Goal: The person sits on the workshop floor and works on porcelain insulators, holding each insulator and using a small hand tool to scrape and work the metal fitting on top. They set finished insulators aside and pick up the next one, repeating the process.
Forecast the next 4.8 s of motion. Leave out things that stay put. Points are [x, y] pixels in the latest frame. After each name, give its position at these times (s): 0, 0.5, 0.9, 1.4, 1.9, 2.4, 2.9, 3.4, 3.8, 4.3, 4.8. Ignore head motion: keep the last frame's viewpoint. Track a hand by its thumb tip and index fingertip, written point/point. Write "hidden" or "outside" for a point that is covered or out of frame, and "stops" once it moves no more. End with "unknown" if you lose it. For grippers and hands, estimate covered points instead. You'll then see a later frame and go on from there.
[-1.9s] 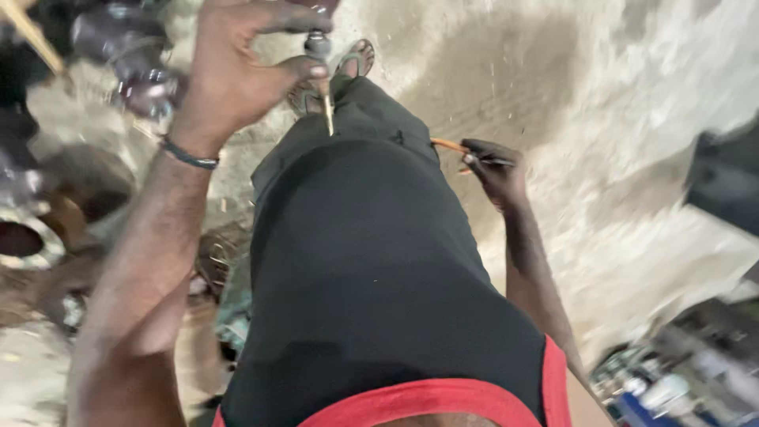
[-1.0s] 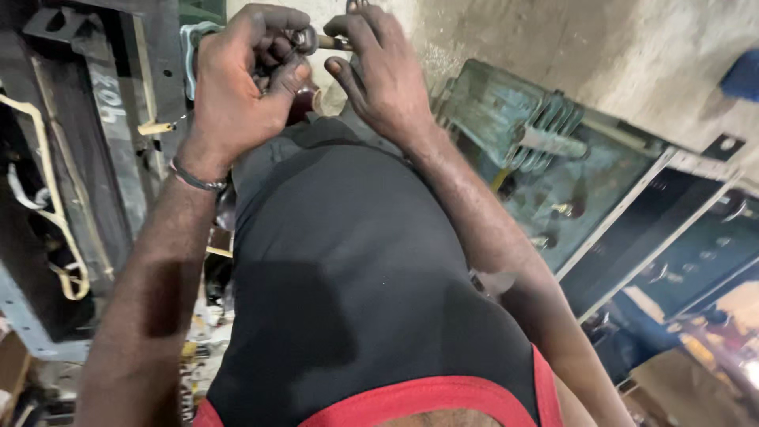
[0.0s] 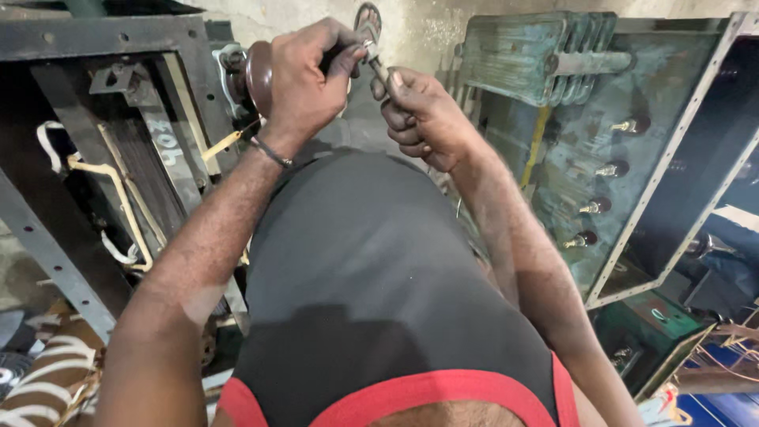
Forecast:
threaded metal rod with nut fitting: [376, 64] [365, 67] [360, 58] [355, 54] [352, 53] [349, 53] [346, 52] hidden hidden hidden [310, 70]
left hand: [359, 51]/[356, 48] [352, 67]/[354, 57] [351, 70]/[355, 53] [351, 55]/[346, 51] outside [359, 24]/[358, 13] [347, 53]/[347, 43] [337, 63]/[338, 51] [314, 55]/[319, 45] [319, 53]/[332, 44] [300, 61]/[312, 47]
right hand: [391, 73]/[387, 102] [366, 62]/[358, 54] [368, 55]/[373, 44] [366, 47]/[366, 54] outside [358, 40]/[363, 41] [354, 54]/[355, 61] [330, 59]/[329, 70] [329, 62]/[334, 64] [316, 49]/[305, 56] [319, 88]/[326, 75]

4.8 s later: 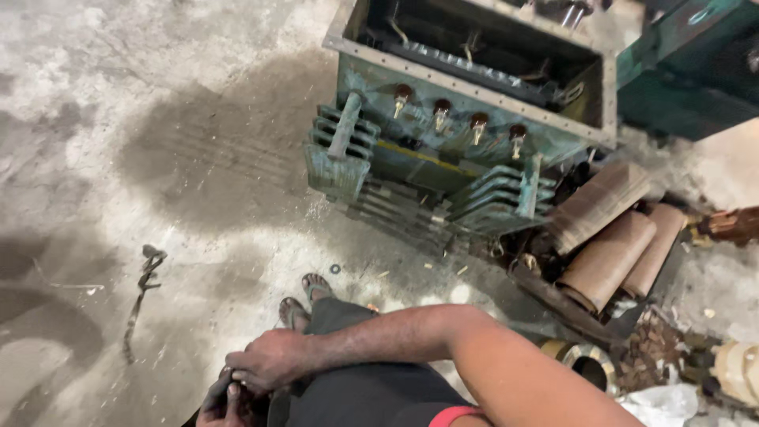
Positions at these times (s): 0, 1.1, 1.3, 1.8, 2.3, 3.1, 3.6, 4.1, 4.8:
threaded metal rod with nut fitting: [235, 377] [245, 362] [242, 365] [237, 364] [248, 346] [248, 349] [243, 352] [249, 355] [240, 358]
left hand: [231, 378]/[229, 362] [248, 365]/[246, 357] [242, 370]/[238, 362] [241, 369]/[240, 359] [252, 354]/[245, 342] [249, 352]/[245, 342] [246, 359]/[242, 353] [253, 359]/[247, 349] [243, 361]/[239, 353]
right hand: [239, 383]/[240, 368] [246, 361]/[258, 351] [240, 362]/[252, 356] [238, 367]/[243, 357] [242, 345]/[246, 338] [244, 351]/[250, 340] [236, 353]/[250, 348] [239, 353]/[252, 347] [239, 359]/[245, 350]

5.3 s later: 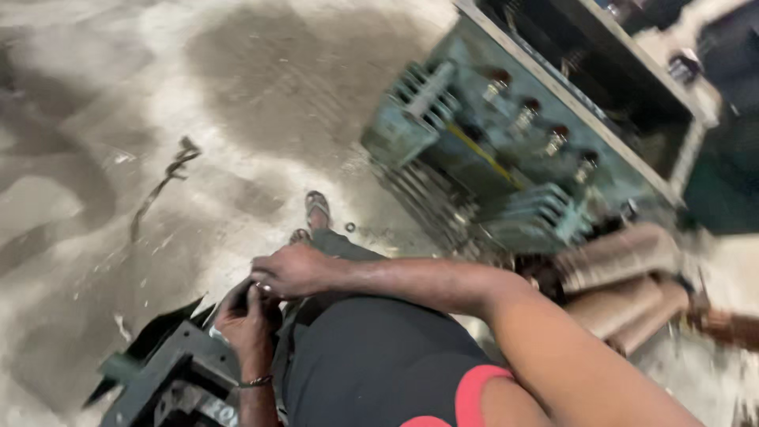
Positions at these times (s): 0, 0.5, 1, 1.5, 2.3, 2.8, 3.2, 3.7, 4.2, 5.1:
threaded metal rod with nut fitting: [261, 286] [247, 289] [240, 287] [242, 290] [245, 295] [245, 297] [240, 296] [241, 303] stops
left hand: [256, 285]/[254, 278] [245, 288]/[244, 283] [238, 294]/[238, 286] [238, 295]/[239, 291] [245, 300]/[243, 295] [244, 304]/[243, 299] [238, 300]/[240, 298] [239, 307]/[238, 300] stops
right hand: [260, 278]/[264, 273] [242, 276]/[251, 281] [248, 295]/[247, 280] [242, 291]/[246, 285] [241, 288]/[251, 296] [240, 293]/[249, 293] [245, 297]/[252, 292] [244, 303]/[247, 297] [239, 298]/[250, 300] [235, 297]/[247, 303]

